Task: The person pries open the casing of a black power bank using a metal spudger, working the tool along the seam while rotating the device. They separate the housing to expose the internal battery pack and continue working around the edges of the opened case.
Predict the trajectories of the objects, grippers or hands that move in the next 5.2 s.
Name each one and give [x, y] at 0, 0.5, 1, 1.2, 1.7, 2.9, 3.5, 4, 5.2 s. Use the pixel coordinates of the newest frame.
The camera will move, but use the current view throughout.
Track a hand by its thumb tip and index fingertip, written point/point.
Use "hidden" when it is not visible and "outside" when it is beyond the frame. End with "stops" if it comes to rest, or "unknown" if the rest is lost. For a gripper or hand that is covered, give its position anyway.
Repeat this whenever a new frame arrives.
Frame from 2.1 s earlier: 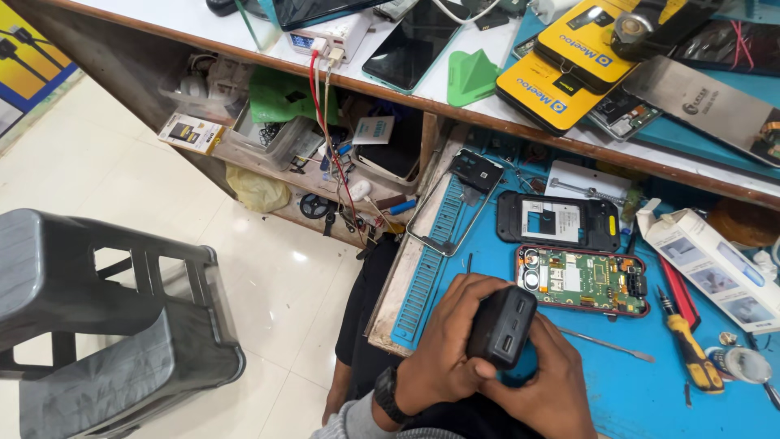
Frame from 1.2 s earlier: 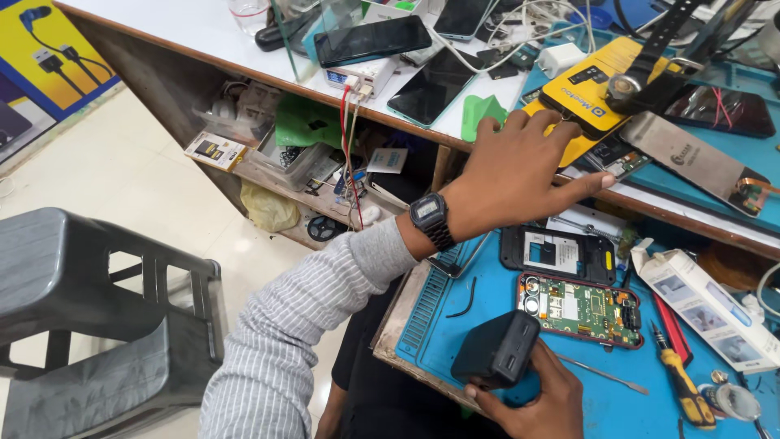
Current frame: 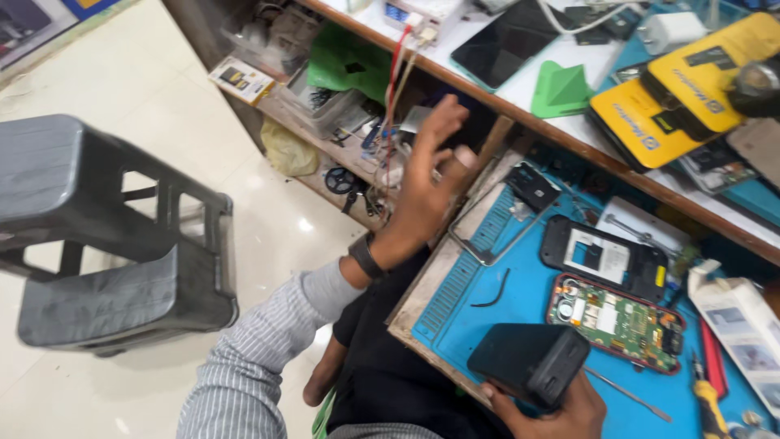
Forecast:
black power bank: [529, 362] [508, 366] [531, 363] [541, 363] [542, 355] [528, 358] [525, 356] [525, 356] [510, 296]
left hand: [465, 155]/[455, 110] [716, 292]/[710, 173] [597, 432]/[606, 320] [581, 400]/[588, 335] [572, 390]/[581, 339] [543, 396]/[547, 320] [539, 386]/[545, 318] [537, 382]/[545, 314] [484, 256]/[521, 234]
right hand: [488, 386]/[531, 343] [479, 393]/[537, 348] [487, 391]/[544, 340] [487, 387]/[558, 337] [497, 374]/[559, 328] [503, 383]/[554, 341] [499, 382]/[559, 351] [497, 384]/[560, 349] [487, 367]/[550, 310]

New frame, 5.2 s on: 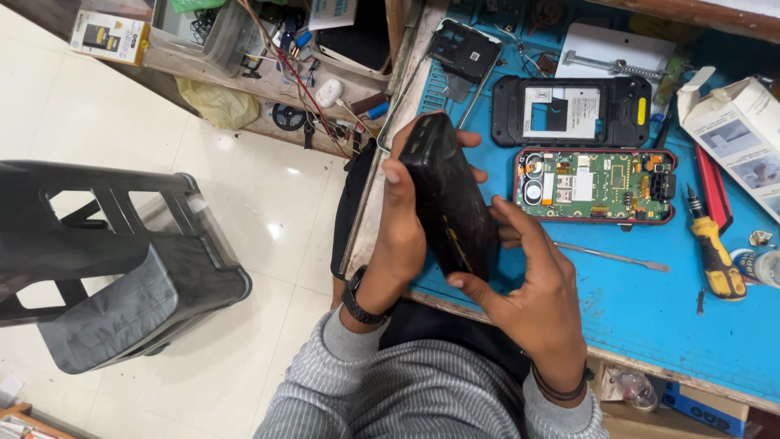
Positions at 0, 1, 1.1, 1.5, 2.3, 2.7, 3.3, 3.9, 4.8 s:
black power bank: [447, 199] [437, 201] [421, 195] [427, 196] [420, 193] [427, 200] [433, 206] [475, 232] [480, 238]
metal spudger: [603, 255] [603, 255] [603, 255] [603, 255] [608, 256] [638, 332] [584, 334] [653, 303] [639, 348]
left hand: [387, 169]/[443, 120] [402, 192]/[421, 117] [377, 191]/[401, 116] [397, 218]/[385, 114] [381, 195]/[395, 113] [385, 212]/[410, 130] [415, 226]/[431, 152] [457, 233]/[482, 194] [465, 254]/[492, 202]
right hand: [447, 280]/[500, 197] [495, 284]/[530, 229] [554, 259]/[589, 229] [605, 273]/[602, 247] [553, 252]/[565, 253] [579, 281]/[612, 285] [517, 276]/[544, 270] [566, 275]/[594, 272] [571, 297]/[609, 304]

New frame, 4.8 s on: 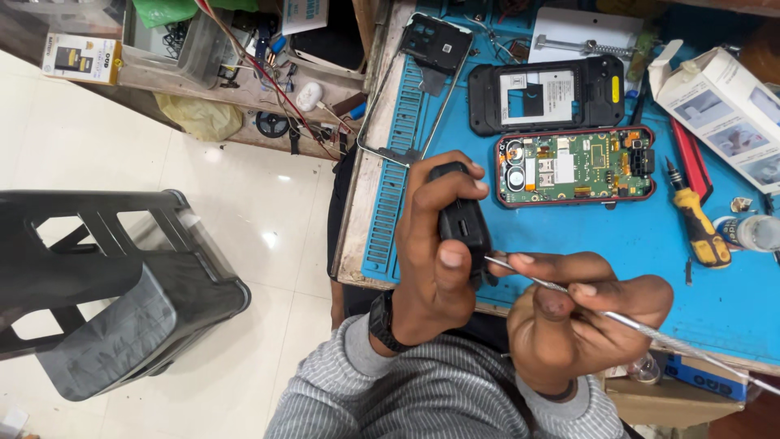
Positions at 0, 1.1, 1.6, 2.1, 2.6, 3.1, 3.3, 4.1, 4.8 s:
black power bank: [463, 227] [455, 220] [457, 227] [453, 229] [458, 224] [450, 227] [456, 234] [461, 245] [450, 241]
metal spudger: [628, 322] [538, 352] [584, 305] [629, 279] [553, 347] [551, 351] [601, 347] [632, 311] [604, 341]
left hand: [449, 244]/[473, 190] [443, 236]/[460, 182] [449, 242]/[462, 187] [444, 239]/[461, 195] [459, 253]/[468, 194] [486, 274]/[458, 202] [507, 281]/[467, 201] [497, 301]/[445, 181] [479, 315]/[438, 181]
right hand: [560, 278]/[597, 282] [525, 314]/[557, 322] [558, 269]/[592, 278] [537, 256]/[572, 251] [512, 328]/[511, 309] [529, 319]/[566, 321] [548, 318]/[587, 309] [597, 312]/[593, 300] [554, 342]/[569, 302]

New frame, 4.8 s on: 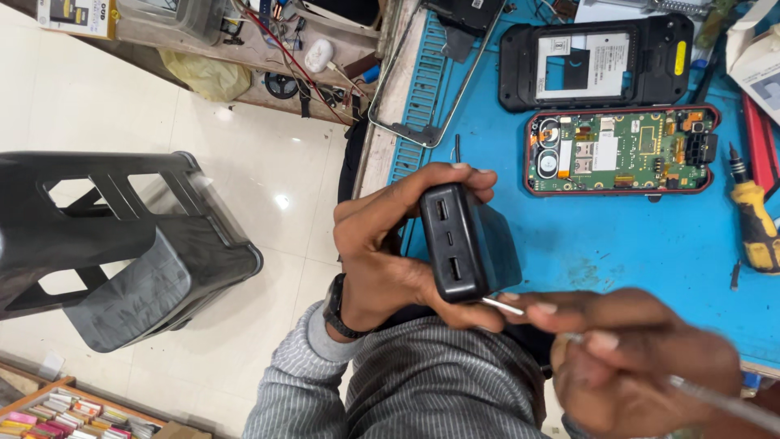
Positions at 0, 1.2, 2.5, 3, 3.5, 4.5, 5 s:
black power bank: [468, 243] [467, 237] [503, 235] [480, 244] [466, 254] [485, 307] [485, 307]
metal spudger: [640, 370] [554, 350] [572, 349] [707, 343] [678, 349] [671, 369] [662, 371]
left hand: [496, 327]/[459, 173] [494, 314]/[437, 173] [568, 263]/[490, 188] [527, 269]/[475, 191] [502, 296]/[461, 193] [516, 362]/[509, 260] [511, 364]/[508, 259]
right hand: [578, 358]/[600, 318] [513, 332]/[556, 323] [551, 327]/[581, 340] [644, 324]/[614, 302] [651, 323]/[634, 302] [649, 371]/[641, 331] [631, 342]/[614, 300]

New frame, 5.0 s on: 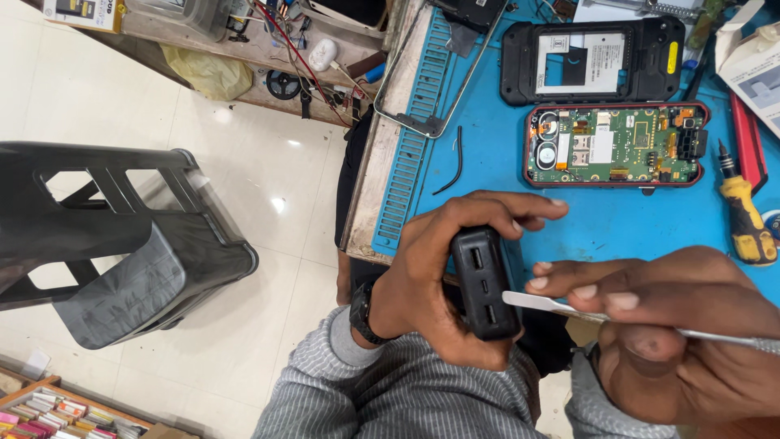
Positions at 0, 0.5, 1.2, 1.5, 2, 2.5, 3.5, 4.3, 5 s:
black power bank: [487, 282] [480, 231] [466, 233] [434, 224] [425, 239] [423, 235] [437, 252] [438, 252] [401, 238]
metal spudger: [658, 329] [665, 293] [680, 294] [630, 305] [557, 323] [543, 330] [531, 291] [539, 335] [571, 289]
left hand: [512, 339]/[510, 233] [461, 298]/[519, 211] [432, 297]/[506, 181] [376, 228]/[473, 176] [371, 227]/[468, 212] [364, 225]/[456, 207] [421, 271]/[483, 206] [416, 274]/[470, 201] [333, 239]/[422, 209]
right hand: [628, 306]/[613, 264] [604, 269]/[594, 244] [674, 300]/[646, 265] [603, 285]/[590, 261] [540, 325]/[538, 299] [555, 341]/[557, 337] [544, 288]/[530, 284] [516, 293]/[537, 298] [554, 305]/[512, 268]

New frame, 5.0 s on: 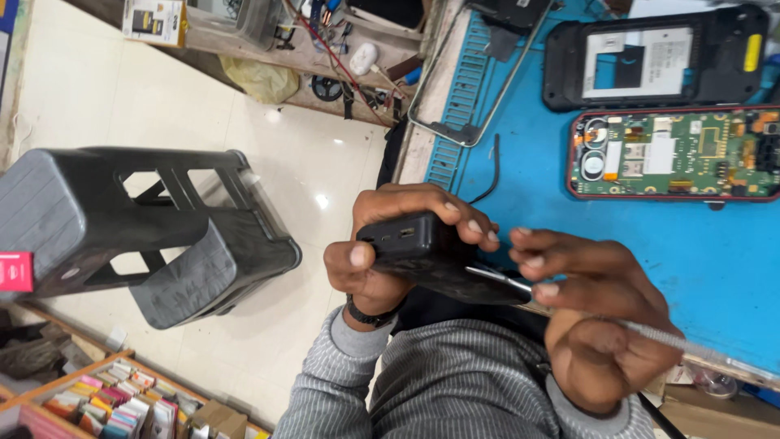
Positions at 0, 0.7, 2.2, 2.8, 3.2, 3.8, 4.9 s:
black power bank: [429, 254] [445, 265] [486, 304] [481, 307] [484, 320] [481, 334] [445, 298]
metal spudger: [615, 321] [555, 356] [557, 353] [543, 343] [637, 381] [650, 381] [610, 360]
left hand: [360, 254]/[452, 224] [376, 287]/[460, 248] [447, 326]/[544, 286] [436, 330]/[533, 296] [437, 340]/[540, 319] [426, 347]/[543, 343] [390, 308]/[496, 307]
right hand: [594, 338]/[549, 291] [557, 360]/[580, 352] [547, 361]/[574, 331] [553, 382]/[559, 339] [600, 394]/[568, 353] [614, 405]/[568, 374] [555, 377]/[527, 334]

